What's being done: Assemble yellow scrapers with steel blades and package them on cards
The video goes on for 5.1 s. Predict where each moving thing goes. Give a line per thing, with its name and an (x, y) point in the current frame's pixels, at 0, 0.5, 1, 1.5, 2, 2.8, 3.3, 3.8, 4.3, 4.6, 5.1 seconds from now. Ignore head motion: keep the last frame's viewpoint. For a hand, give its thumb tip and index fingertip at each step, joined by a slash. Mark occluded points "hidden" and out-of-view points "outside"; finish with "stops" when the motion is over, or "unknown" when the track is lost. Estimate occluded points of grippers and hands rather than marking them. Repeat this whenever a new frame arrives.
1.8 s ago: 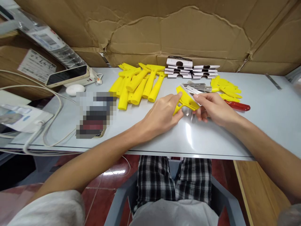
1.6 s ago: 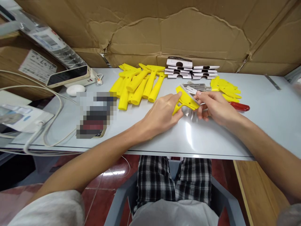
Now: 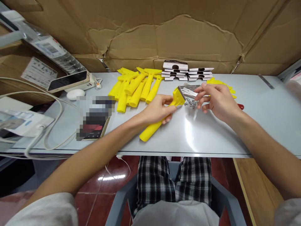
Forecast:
small metal screw: hidden hidden hidden hidden hidden (193, 98) (188, 102) (186, 105) stops
left hand: (177, 111)/(176, 109) (183, 110)/(173, 109) (182, 109)/(170, 107) (180, 110)/(169, 111) (178, 111)/(170, 111) (181, 114)/(173, 113) (182, 115)/(175, 114) stops
right hand: (197, 80)/(193, 93) (192, 98)/(189, 99) (193, 95)/(189, 96) (200, 105)/(194, 103) (197, 105)/(194, 105) (193, 98)/(191, 98) (189, 104)/(188, 102) (189, 107)/(187, 107) (190, 106)/(190, 105) (188, 108)/(191, 105) (187, 106)/(189, 105)

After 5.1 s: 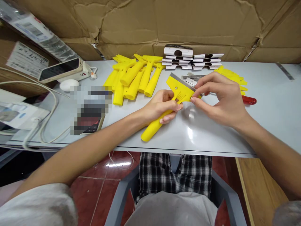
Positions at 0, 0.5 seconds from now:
right hand: (191, 100)/(193, 98) (190, 99)/(191, 84)

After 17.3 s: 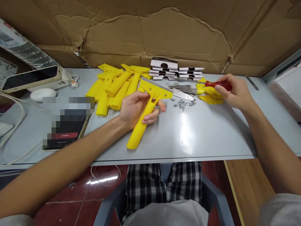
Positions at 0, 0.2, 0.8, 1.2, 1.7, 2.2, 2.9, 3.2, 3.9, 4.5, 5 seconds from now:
yellow scraper with steel blade: (147, 111) (147, 111) (148, 111) (148, 109) (150, 111) (156, 115) (160, 117) (154, 108) (156, 106) (158, 114) (159, 114)
red-handled screwdriver: (207, 83) (207, 83) (204, 90) stops
small metal nut: hidden hidden hidden hidden hidden hidden (182, 101) (181, 94) (173, 97) (171, 100) (173, 103)
left hand: (149, 94)/(162, 102) (150, 94)/(157, 106) (151, 94)/(155, 99) (151, 94)/(157, 96) (159, 93)/(161, 97) (171, 104)/(165, 97) (176, 112)/(168, 101) (169, 100)/(158, 87) (168, 101)/(161, 90) (171, 107)/(163, 97) (171, 108)/(164, 97)
right hand: (213, 87)/(216, 85) (214, 89)/(216, 84) (211, 93)/(213, 88) (209, 95)/(210, 88) (194, 103)/(191, 102) (189, 103)/(186, 103) (182, 100)/(180, 100) (179, 91)/(176, 91) (171, 98)/(172, 96) (169, 101)/(172, 100) (170, 103)/(176, 100)

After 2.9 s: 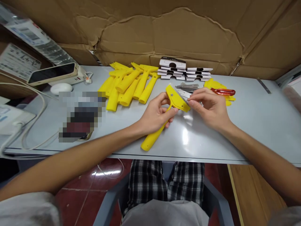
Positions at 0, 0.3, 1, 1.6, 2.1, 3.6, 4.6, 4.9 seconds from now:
yellow scraper with steel blade: (166, 116) (161, 107) (163, 105) (164, 113) (165, 113) (165, 114) (170, 118) (173, 120)
small metal nut: (188, 101) (188, 94) (180, 97) (178, 100) (180, 103) (179, 104) (181, 105) (183, 106)
left hand: (183, 112)/(175, 101) (176, 100)/(166, 87) (175, 101)/(168, 90) (178, 107)/(170, 97) (178, 108)/(171, 96) (179, 106)/(171, 101) (174, 97)/(167, 97) (172, 100)/(167, 98)
right hand: (189, 100)/(187, 101) (186, 91)/(183, 91) (178, 98)/(179, 96) (176, 100)/(178, 100) (177, 103)/(182, 100) (174, 106)/(182, 102) (178, 103)/(181, 101) (178, 104)/(181, 102)

